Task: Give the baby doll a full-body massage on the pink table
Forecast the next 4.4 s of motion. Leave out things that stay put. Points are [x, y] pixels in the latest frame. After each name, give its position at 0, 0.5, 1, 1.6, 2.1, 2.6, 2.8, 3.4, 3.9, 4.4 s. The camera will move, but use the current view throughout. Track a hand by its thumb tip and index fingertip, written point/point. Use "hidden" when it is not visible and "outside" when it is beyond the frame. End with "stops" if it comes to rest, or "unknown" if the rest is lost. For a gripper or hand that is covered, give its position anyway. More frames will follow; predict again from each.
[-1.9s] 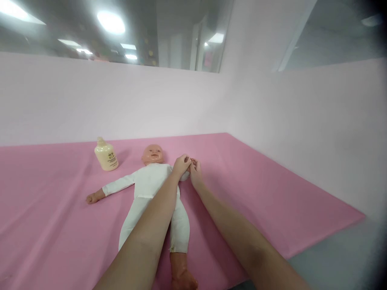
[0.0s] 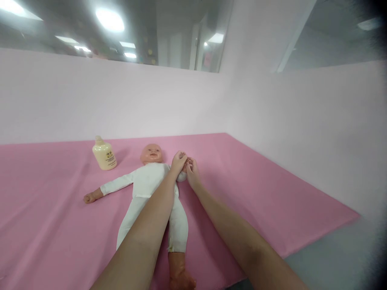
left hand: [187, 156]/[186, 155] [189, 155]/[189, 156] [191, 158]/[190, 160] stops
right hand: [186, 161]/[186, 156] [189, 162]/[188, 158] [192, 160]/[192, 161] [194, 160]/[194, 161] [192, 161]/[190, 161] unknown

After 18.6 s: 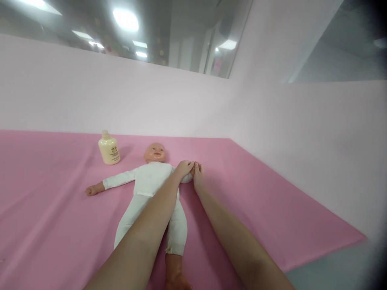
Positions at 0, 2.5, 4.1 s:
left hand: [193, 161]/[193, 169] [201, 171]/[195, 170] [142, 175]/[142, 177]

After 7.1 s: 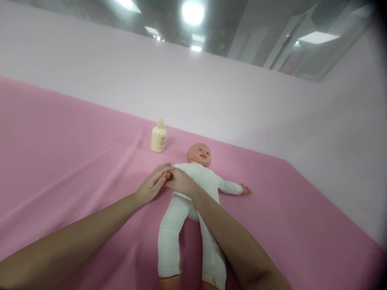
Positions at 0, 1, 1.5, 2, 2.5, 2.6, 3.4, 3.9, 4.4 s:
left hand: [165, 176]/[173, 169] [168, 175]/[169, 164] [162, 171]/[168, 164] [158, 167]/[168, 163] [155, 165]/[161, 159] [157, 166]/[162, 160] [155, 165]/[165, 163] [167, 173]/[167, 168] [159, 170]/[169, 170]
right hand: [161, 180]/[161, 178] [164, 166]/[160, 174] [166, 164]/[164, 176] unknown

